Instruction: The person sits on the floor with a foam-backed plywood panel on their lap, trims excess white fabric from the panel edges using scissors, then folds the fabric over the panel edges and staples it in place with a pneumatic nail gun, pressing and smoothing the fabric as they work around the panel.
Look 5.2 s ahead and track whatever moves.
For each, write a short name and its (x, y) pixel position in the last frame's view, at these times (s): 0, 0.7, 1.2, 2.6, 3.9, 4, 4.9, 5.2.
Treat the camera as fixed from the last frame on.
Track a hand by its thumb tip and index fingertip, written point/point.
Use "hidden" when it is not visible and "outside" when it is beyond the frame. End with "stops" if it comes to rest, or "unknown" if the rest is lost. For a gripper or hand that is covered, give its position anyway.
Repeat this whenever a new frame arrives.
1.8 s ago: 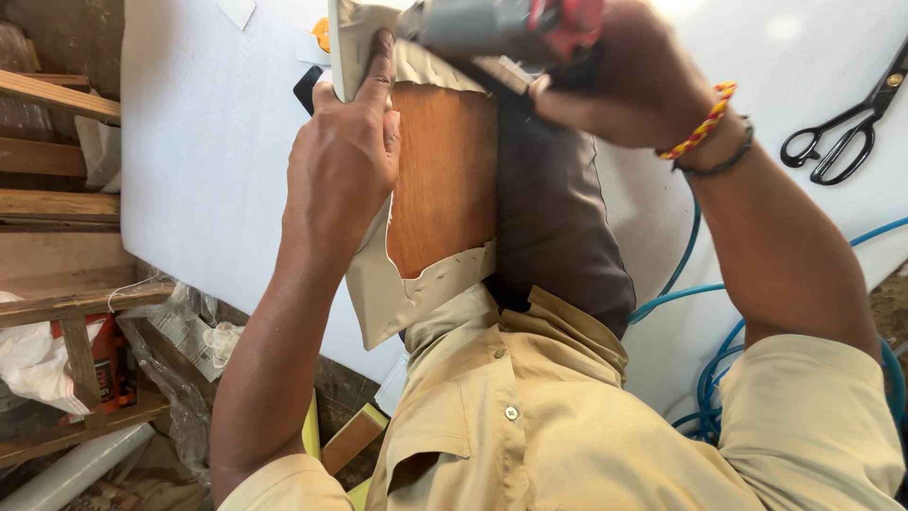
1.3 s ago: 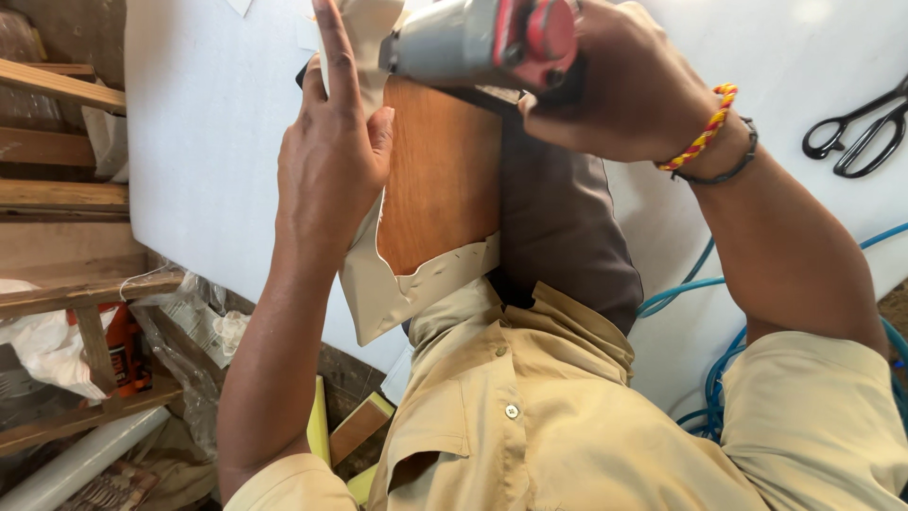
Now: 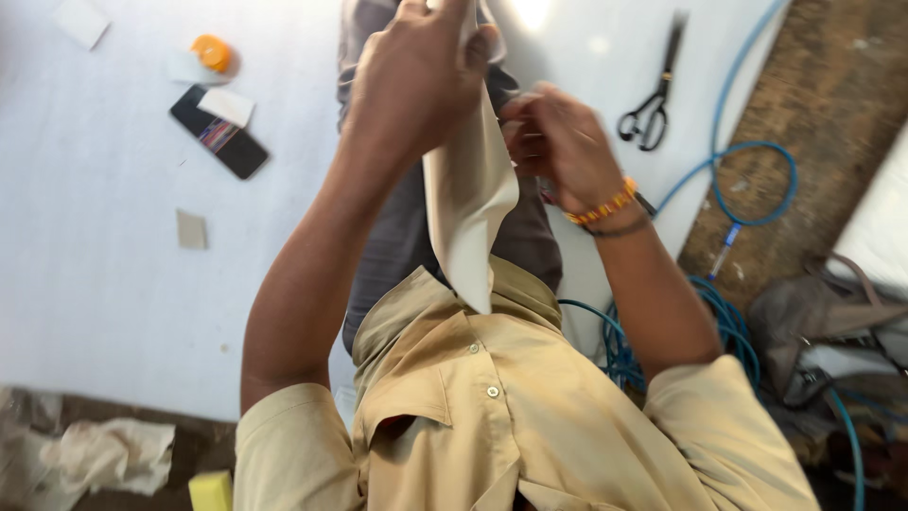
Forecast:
plywood panel covered in white fabric: (465, 156) (454, 154) (458, 142) (387, 135) (394, 152) (391, 152) (390, 143) (403, 147)
grey and red pneumatic nail gun: hidden (593, 186) (593, 186) (593, 186) (594, 144) (543, 128) (584, 113) (573, 187)
left hand: (486, 28)/outside (414, 148)/(413, 100) (465, 213)/(439, 145) (351, 110)/(325, 43) (362, 174)/(349, 68) (362, 177)/(343, 65) (385, 173)/(336, 61) (321, 177)/(316, 96)
right hand: (555, 99)/(524, 120) (494, 96)/(470, 107) (486, 97)/(464, 107) (395, 115)/(398, 148) (585, 183)/(588, 178) (547, 187)/(547, 159) (570, 157)/(592, 128) (563, 218)/(564, 197)

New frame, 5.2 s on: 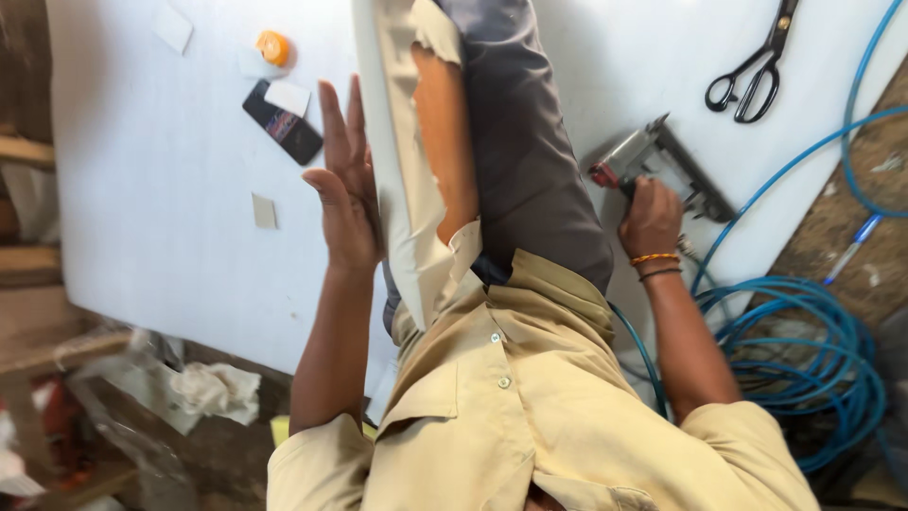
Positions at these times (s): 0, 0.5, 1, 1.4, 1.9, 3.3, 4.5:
plywood panel covered in white fabric: (423, 142) (446, 156) (453, 176) (458, 174) (428, 159) (421, 146) (390, 155)
grey and red pneumatic nail gun: (650, 168) (636, 191) (636, 191) (636, 191) (636, 191) (636, 191) (644, 178)
left hand: (329, 182)/(336, 91) (499, 279)/(409, 224) (491, 280)/(411, 225) (438, 306)/(410, 191) (465, 341)/(420, 219) (358, 161)/(363, 109) (383, 235)/(350, 155)
right hand: (637, 203)/(638, 178) (510, 185)/(494, 191) (495, 191)/(491, 207) (499, 187)/(487, 198) (463, 189)/(465, 207) (454, 177)/(450, 196) (621, 218)/(651, 201)

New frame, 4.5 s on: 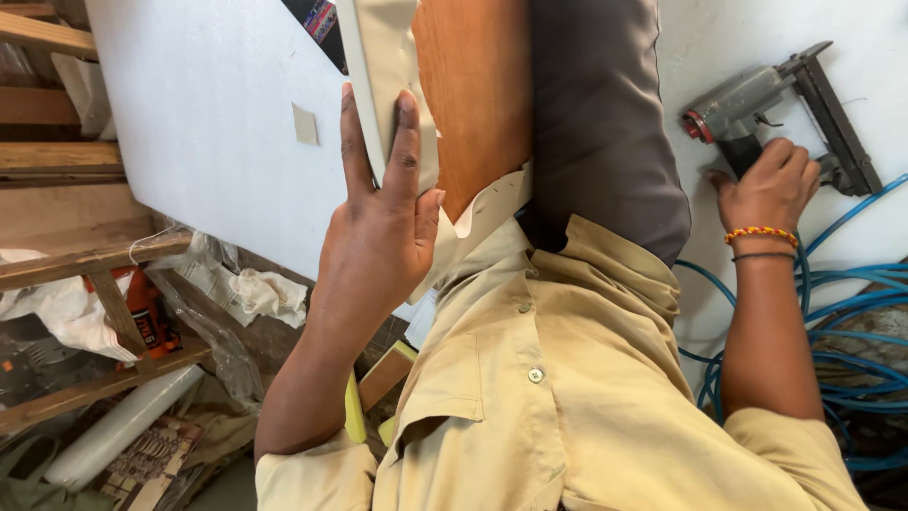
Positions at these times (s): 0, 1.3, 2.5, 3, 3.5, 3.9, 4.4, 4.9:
plywood panel covered in white fabric: (447, 92) (441, 93) (450, 89) (445, 92) (443, 82) (445, 67) (441, 81) (461, 54)
grey and red pneumatic nail gun: (766, 121) (541, 226) (659, 282) (506, 272) (491, 261) (553, 269) (815, 141) (780, 176)
left hand: (431, 191)/(395, 94) (432, 209)/(399, 86) (434, 229)/(422, 234) (419, 219)/(407, 218) (420, 214)/(412, 214) (421, 218)/(416, 207) (346, 125)/(352, 47) (440, 190)/(381, 71)
right hand: (720, 171)/(767, 153) (587, 266)/(549, 201) (685, 328)/(674, 249) (554, 287)/(525, 238) (537, 279)/(513, 239) (596, 293)/(594, 233) (767, 173)/(802, 159) (552, 173)/(540, 133)

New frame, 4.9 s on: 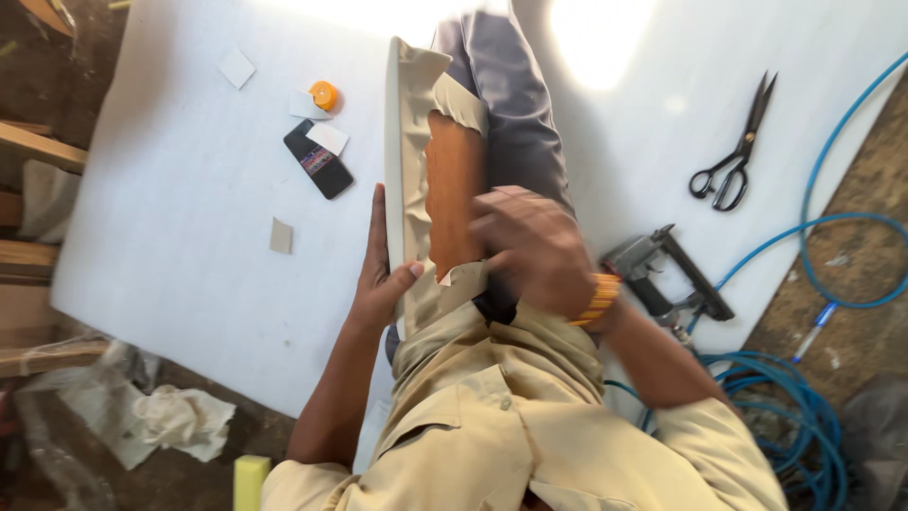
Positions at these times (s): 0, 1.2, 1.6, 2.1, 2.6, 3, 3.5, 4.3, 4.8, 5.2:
plywood panel covered in white fabric: (440, 182) (521, 195) (515, 189) (516, 194) (408, 223) (258, 272) (304, 193) (432, 182) (502, 150) (521, 203)
left hand: (419, 269)/(380, 188) (600, 345)/(538, 234) (611, 342)/(548, 233) (581, 323)/(521, 213) (340, 334)/(312, 244) (159, 470)/(137, 402) (292, 250)/(352, 223) (426, 204)/(481, 197) (458, 165)/(504, 150) (450, 141)/(470, 111)
right hand: (502, 256)/(495, 228) (616, 69)/(612, 15) (565, 148)/(597, 52) (638, 41)/(589, 53) (477, 204)/(486, 178) (450, 180)/(449, 167) (453, 105)/(413, 80) (399, 189)/(378, 196) (464, 210)/(476, 162) (558, 292)/(545, 287)

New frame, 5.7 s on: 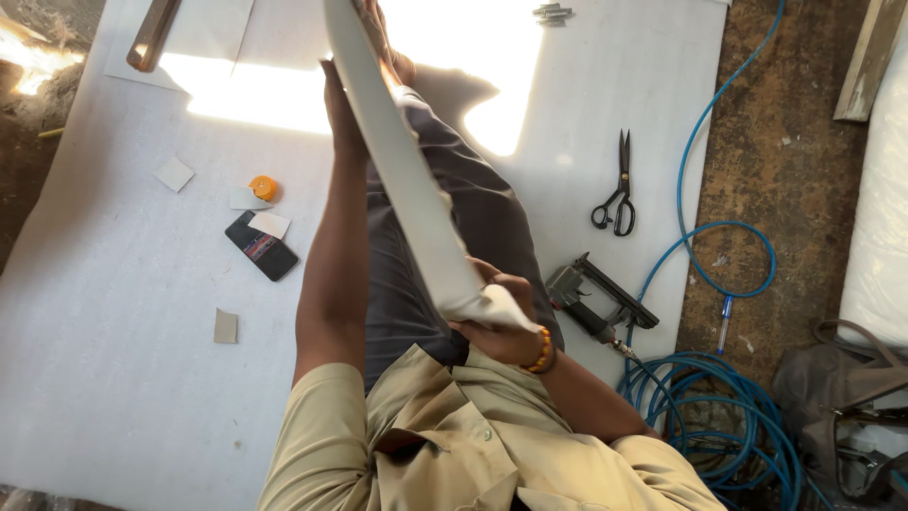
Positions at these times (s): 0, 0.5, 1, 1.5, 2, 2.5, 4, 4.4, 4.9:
plywood panel covered in white fabric: (404, 177) (395, 190) (393, 225) (412, 240) (427, 244) stops
right hand: (458, 322)/(484, 294) (423, 283)/(440, 253) (428, 315)/(446, 281) (436, 354)/(443, 356) (422, 350)/(458, 328) (431, 339)/(447, 335) (446, 348)/(465, 353) (450, 347)/(465, 347) (445, 345)/(462, 344)

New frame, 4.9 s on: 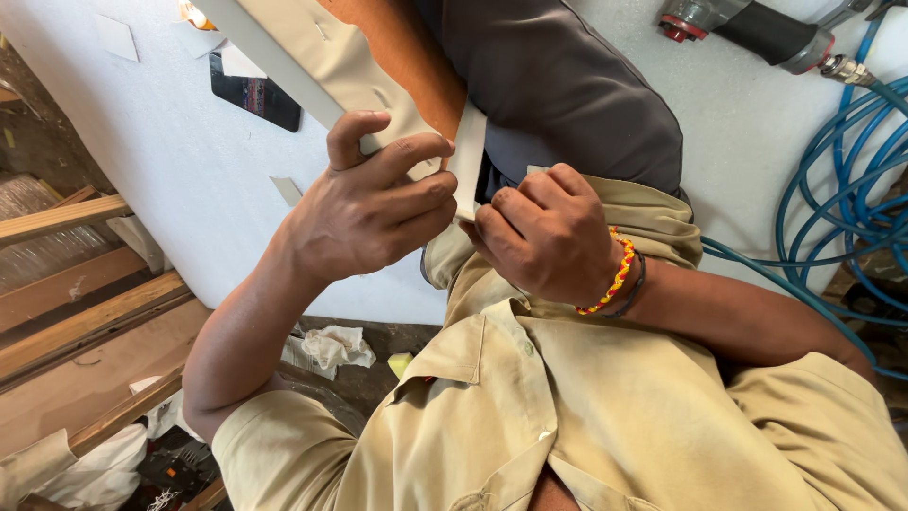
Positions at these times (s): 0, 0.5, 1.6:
plywood panel covered in white fabric: (372, 68) (359, 60) (299, 28)
left hand: (437, 204)/(422, 215) (445, 206)/(428, 206) (401, 167)/(375, 201)
right hand: (464, 224)/(489, 215) (498, 194)/(496, 195) (460, 132)/(464, 132)

